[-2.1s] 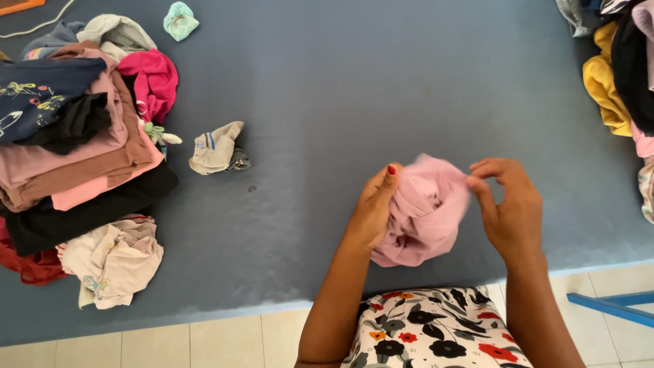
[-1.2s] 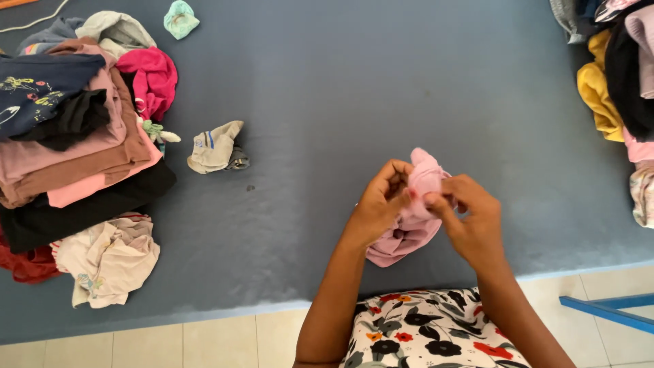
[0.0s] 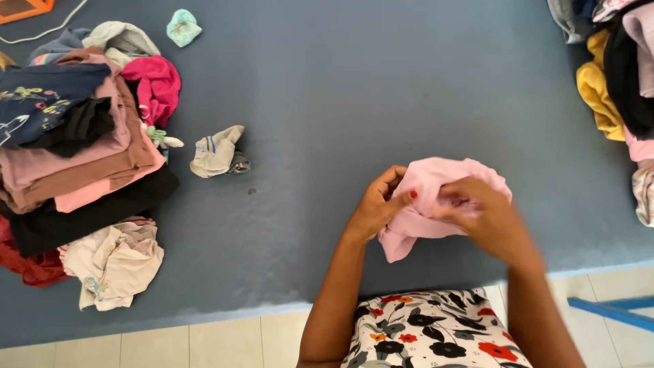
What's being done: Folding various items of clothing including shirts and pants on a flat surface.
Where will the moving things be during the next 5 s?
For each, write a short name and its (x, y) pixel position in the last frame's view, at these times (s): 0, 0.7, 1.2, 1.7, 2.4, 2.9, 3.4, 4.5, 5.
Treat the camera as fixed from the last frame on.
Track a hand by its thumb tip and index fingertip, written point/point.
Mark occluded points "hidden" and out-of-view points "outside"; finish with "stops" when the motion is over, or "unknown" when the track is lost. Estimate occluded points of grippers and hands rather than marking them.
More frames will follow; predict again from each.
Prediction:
pink rainbow T-shirt: (434, 199) (463, 181) (430, 182) (418, 188) (388, 133) (404, 120) (401, 152) (409, 95) (404, 114)
left hand: (414, 190)/(413, 182) (354, 173)/(355, 170) (397, 183)/(402, 184) (300, 174)/(308, 186) (384, 206)/(369, 172) (337, 161)/(339, 160) (338, 165)/(325, 182) (302, 165)/(306, 140) (336, 175)/(342, 176)
right hand: (457, 201)/(457, 191) (586, 138)/(570, 157) (464, 175)/(452, 160) (513, 179)/(530, 170) (446, 174)/(462, 151) (490, 145)/(502, 148) (491, 148)/(487, 142) (567, 111)/(570, 113) (373, 199)/(376, 180)

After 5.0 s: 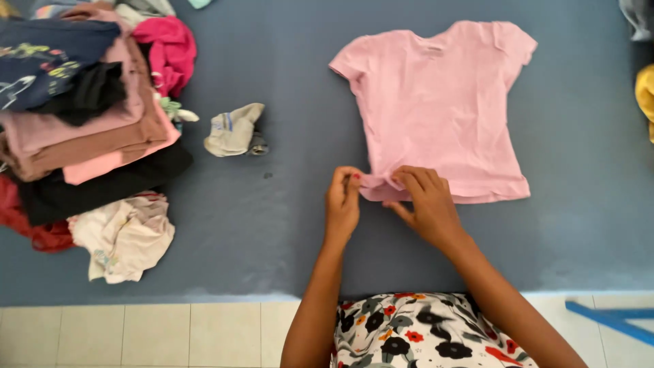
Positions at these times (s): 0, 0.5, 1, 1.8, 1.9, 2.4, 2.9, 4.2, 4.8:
pink rainbow T-shirt: (434, 112) (437, 102) (432, 121) (423, 139) (422, 136) (421, 149) (411, 154) (396, 159) (408, 180)
left hand: (354, 172)/(360, 174) (379, 166)/(384, 169) (386, 171)/(372, 142) (363, 170)/(365, 141) (359, 166)/(361, 138) (369, 163)/(346, 143) (388, 169)/(389, 170) (345, 154)/(344, 156) (403, 158)/(401, 162)
right hand: (391, 200)/(396, 181) (391, 125)/(398, 118) (409, 157)/(406, 152) (409, 152)/(426, 139) (397, 166)/(412, 152) (435, 143)/(434, 149) (403, 132)/(407, 135) (422, 165)/(441, 149) (445, 190)/(447, 168)

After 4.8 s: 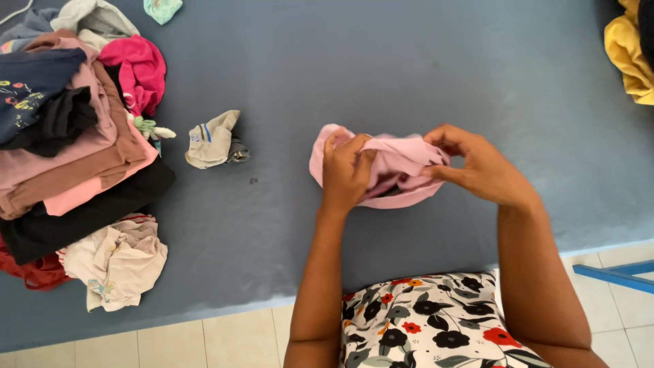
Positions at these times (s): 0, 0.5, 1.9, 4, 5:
pink rainbow T-shirt: (386, 168) (404, 161) (417, 176) (410, 107) (418, 114)
left hand: (378, 146)/(378, 150) (383, 147)/(366, 142) (391, 161)/(365, 157) (290, 40)/(260, 39) (325, 166)/(326, 173)
right hand: (425, 173)/(424, 150) (448, 138)/(440, 137) (458, 139)/(452, 142) outside (583, 139)/(580, 150)

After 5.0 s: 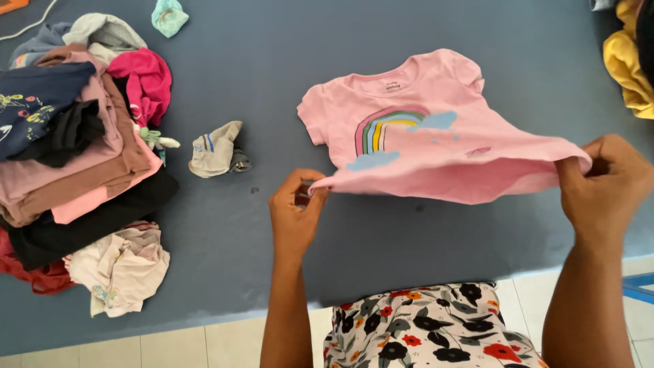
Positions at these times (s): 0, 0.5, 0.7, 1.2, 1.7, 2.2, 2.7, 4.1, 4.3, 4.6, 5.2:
pink rainbow T-shirt: (419, 133) (452, 191) (421, 128) (423, 87) (416, 164) (408, 141) (399, 139) (399, 139) (399, 139) (400, 155) (431, 123)
left hand: (326, 184)/(326, 191) (273, 213)/(279, 202) (269, 91)/(273, 81) (266, 157)/(289, 134) (321, 129)/(303, 113) (325, 68)/(312, 73) (387, 116)/(371, 88) (504, 74)/(487, 30) (492, 79)/(480, 44) (481, 85)/(458, 69) (323, 42)/(295, 46)

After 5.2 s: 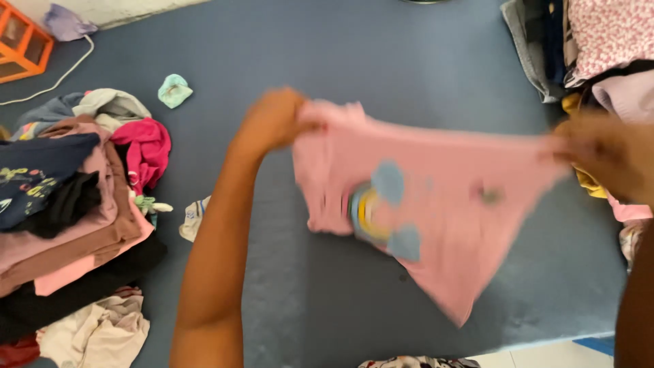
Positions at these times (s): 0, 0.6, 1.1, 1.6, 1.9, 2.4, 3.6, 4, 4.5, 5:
pink rainbow T-shirt: (419, 194) (399, 134) (399, 203) (398, 202) (398, 202) (398, 202) (402, 199) (397, 182) stops
left hand: (321, 123)/(296, 125) (299, 186)/(299, 188) (319, 301)/(322, 289) (374, 177)/(366, 153) (364, 175)/(347, 147) (366, 187)/(363, 160) (320, 267)/(326, 263) (325, 203)/(298, 182) (381, 236)/(382, 209) (354, 232)/(349, 202)
right hand: (555, 149)/(548, 156) (520, 183)/(510, 180) (494, 287)/(489, 269) (385, 188)/(385, 165) (433, 169)/(443, 145) (440, 181)/(457, 154) (507, 252)/(500, 249) (477, 193)/(499, 176) (388, 251)/(393, 213) (452, 233)/(470, 198)

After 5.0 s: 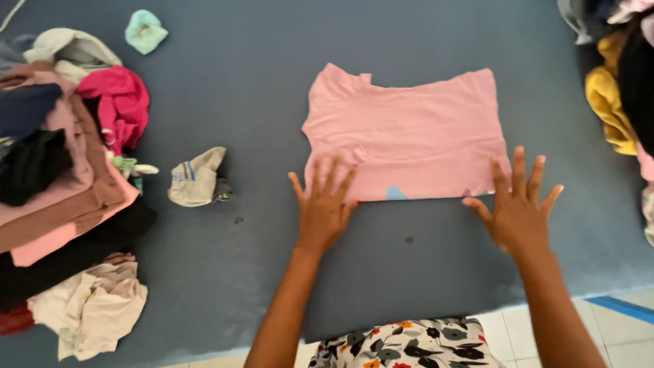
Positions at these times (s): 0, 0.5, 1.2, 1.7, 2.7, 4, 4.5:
pink rainbow T-shirt: (405, 141) (410, 138) (410, 158) (400, 157) (414, 164) (356, 172) (452, 148)
left hand: (357, 197)/(352, 164) (330, 102)/(334, 87) (327, 150)/(335, 145) (368, 151)/(368, 130) (463, 202)/(431, 152) (384, 152)/(373, 122) (406, 128)/(399, 121)
right hand: (466, 198)/(490, 159) (490, 119)/(497, 91) (503, 144)/(501, 138) (394, 173)/(389, 151) (495, 157)/(514, 160) (399, 176)/(400, 163) (506, 133)/(491, 122)

